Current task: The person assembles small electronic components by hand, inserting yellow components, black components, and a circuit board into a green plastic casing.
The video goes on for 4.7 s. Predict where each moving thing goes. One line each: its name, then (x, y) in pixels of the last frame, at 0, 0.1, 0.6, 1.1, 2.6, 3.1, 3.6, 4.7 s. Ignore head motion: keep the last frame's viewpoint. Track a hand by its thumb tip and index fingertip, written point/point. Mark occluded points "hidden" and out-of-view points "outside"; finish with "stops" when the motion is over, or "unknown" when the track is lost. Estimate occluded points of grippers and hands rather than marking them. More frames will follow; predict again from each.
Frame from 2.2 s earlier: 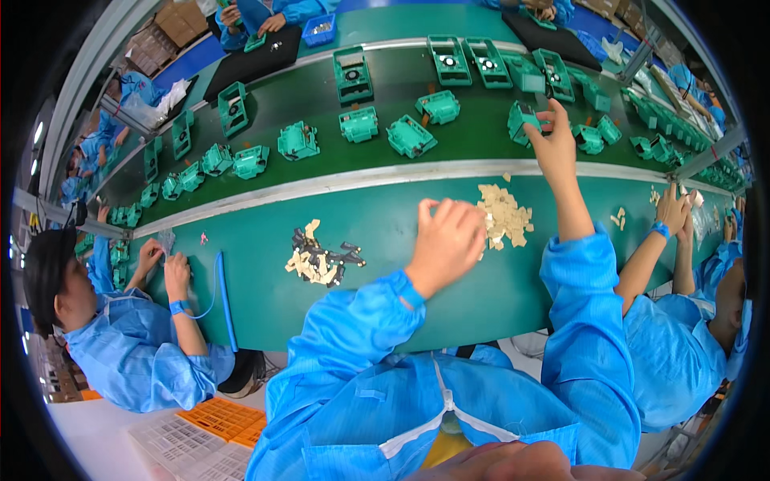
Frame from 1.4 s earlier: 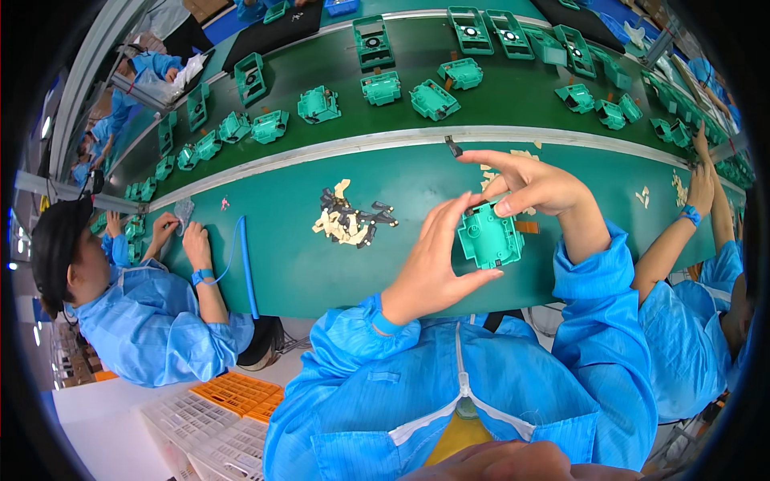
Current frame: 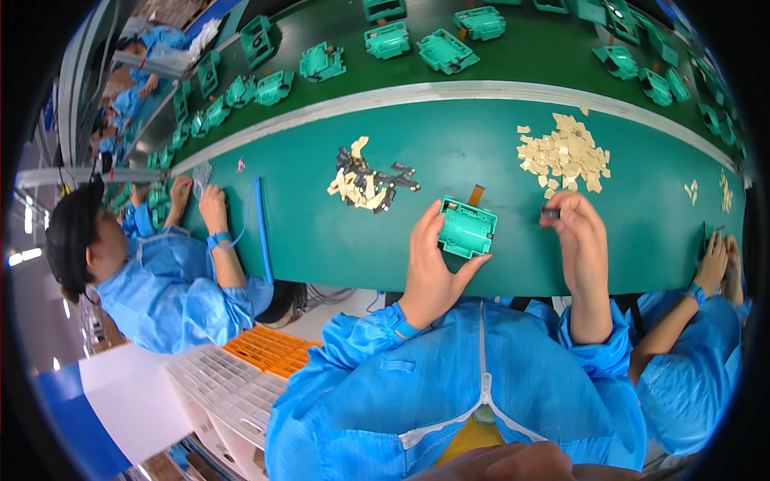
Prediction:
green plastic casing: (467, 228) (476, 235) (488, 237) stops
black flexible circuit strip: (550, 213) (536, 244) (522, 267) (530, 253) (521, 249) stops
left hand: (482, 257)/(438, 211) (486, 272)/(442, 214) (492, 267)/(481, 207) (494, 265)/(467, 201) (495, 262)/(474, 212) (494, 260)/(474, 212) stops
right hand: (559, 213)/(556, 217) (546, 235)/(544, 245) (523, 268)/(535, 270) (523, 257)/(538, 255) (513, 256)/(530, 253) stops

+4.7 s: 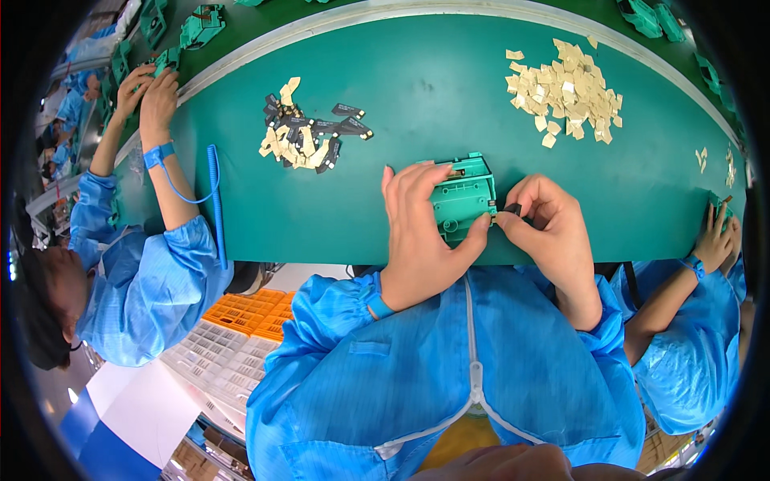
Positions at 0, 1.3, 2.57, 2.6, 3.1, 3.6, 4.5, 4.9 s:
green plastic casing: (464, 196) (501, 220) (511, 222) (511, 222) (512, 218) (508, 217) (509, 217) (507, 211)
black flexible circuit strip: (509, 210) (480, 238) (487, 235) (487, 235) (490, 235) (491, 231) (491, 229) (490, 224)
left hand: (473, 219)/(448, 164) (469, 252)/(465, 185) (468, 249)/(463, 200) (468, 249)/(463, 200) (473, 249)/(464, 198) (468, 244)/(464, 192) (472, 242)/(471, 190) (468, 239)/(468, 184)
right hand: (500, 218)/(520, 216) (497, 235)/(504, 240) (499, 241)/(512, 243) (499, 241)/(512, 244) (498, 243)/(510, 247) (499, 239)/(513, 243) (502, 243)/(513, 242) (500, 241)/(509, 235)

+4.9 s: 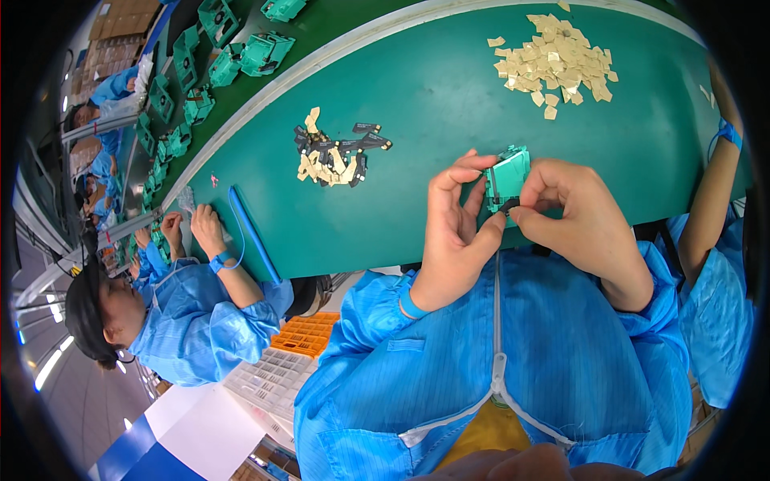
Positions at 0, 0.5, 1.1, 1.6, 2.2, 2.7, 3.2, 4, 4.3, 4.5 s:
green plastic casing: (507, 182) (508, 181) (510, 189) (482, 204) outside outside stops
black flexible circuit strip: hidden hidden hidden hidden (343, 141) (340, 141) (377, 101) (536, 39) (541, 49) (551, 46)
left hand: (494, 224)/(479, 170) (498, 230)/(484, 183) (504, 224)/(486, 177) (529, 227)/(497, 160) (385, 188)/(325, 162) (377, 179)/(357, 166) (423, 144)/(410, 120) (526, 58)/(519, 44) (525, 56)/(516, 37) (530, 59)/(520, 38)
right hand: (521, 218)/(529, 211) (517, 216)/(534, 216) (522, 189)/(539, 165) (538, 151)/(517, 125) outside (378, 121)/(372, 107) (427, 73)/(419, 70) (542, 60)/(538, 37) (549, 65)/(538, 52) (552, 65)/(549, 58)

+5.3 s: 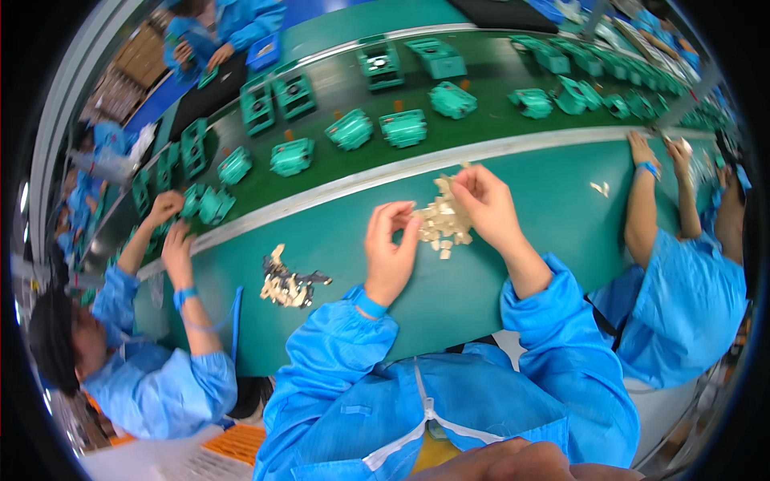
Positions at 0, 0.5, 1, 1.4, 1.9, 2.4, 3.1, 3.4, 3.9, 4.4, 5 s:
black flexible circuit strip: (446, 180) hidden hidden hidden (451, 166) (447, 196) (461, 202) (474, 195) (470, 198) (483, 189) (476, 199)
left hand: (418, 223)/(411, 207) (524, 254)/(520, 235) (511, 242)/(506, 221) (530, 276)/(521, 236) (498, 233)/(491, 215) (444, 207)/(444, 197) (453, 211)/(454, 208) (450, 206)/(449, 204) (458, 208)/(457, 209) (458, 213)/(453, 215) (470, 209)/(465, 205)
right hand: (453, 189)/(454, 187) (437, 171)/(434, 166) (438, 166)/(434, 161) (455, 154)/(450, 149) (455, 169)/(456, 164) (457, 199)/(456, 196) (470, 207)/(471, 203) (480, 199)/(480, 196) (483, 200)/(484, 198) (490, 189)/(484, 183) (480, 199)/(479, 188)

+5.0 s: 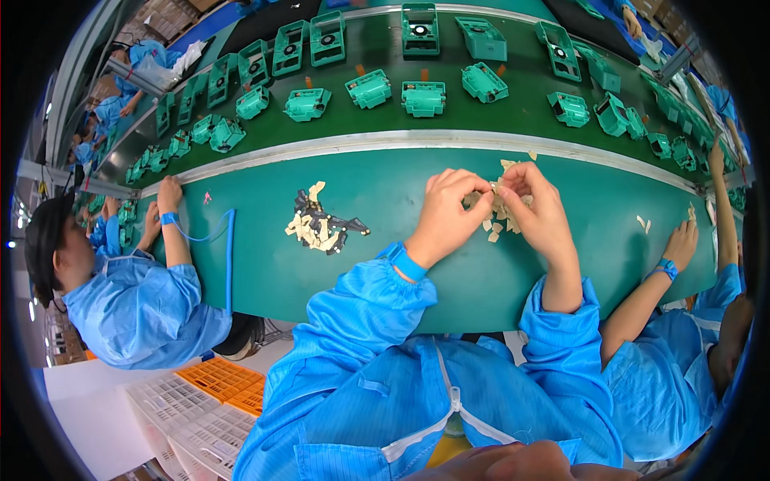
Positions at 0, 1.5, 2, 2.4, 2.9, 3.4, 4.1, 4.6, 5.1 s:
black flexible circuit strip: (494, 189) (512, 196) (552, 193) (543, 186) (529, 189) (531, 202) (538, 204) (558, 203) (632, 88)
left hand: (489, 198)/(485, 192) (506, 202)/(506, 200) (506, 197)/(506, 195) (508, 190)/(507, 186) (520, 203)/(525, 198) (513, 210)/(521, 204) (521, 211)/(531, 205) (537, 230)/(546, 222) (482, 290)/(481, 281)
right hand: (501, 190)/(503, 180) (517, 202)/(521, 199) (544, 190)/(549, 192) (541, 191)/(544, 185) (532, 182)/(542, 212) (536, 202)/(537, 218) (537, 194)/(549, 217) (556, 202)/(563, 217) (612, 116)/(634, 100)

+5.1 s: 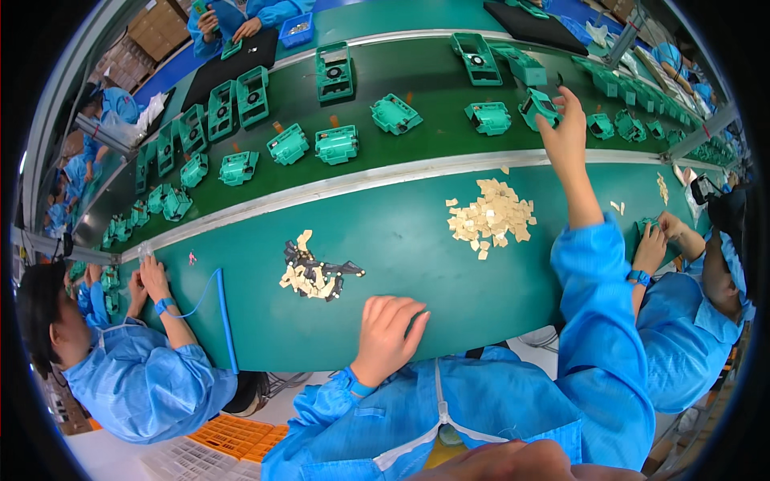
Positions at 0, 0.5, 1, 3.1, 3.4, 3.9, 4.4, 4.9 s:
green plastic casing: (538, 109) (492, 187) (430, 297) (436, 315) (443, 308) stops
black flexible circuit strip: (559, 78) (528, 140) (471, 231) (477, 309) (472, 317) (470, 321) (480, 327) (481, 321)
left hand: (424, 317)/(420, 309) (425, 312)/(417, 297) (422, 315)/(411, 281) (434, 326)/(444, 292) (455, 324)/(452, 316) (452, 331)/(449, 327) (449, 331)/(440, 286) (452, 335)/(451, 292)
right hand: (542, 113)/(563, 90) (494, 163)/(485, 154) (455, 291)/(468, 240) (485, 313)/(491, 314) (476, 329)/(485, 321) (466, 329)/(474, 320) (481, 324)/(491, 318) (471, 328)/(481, 323)

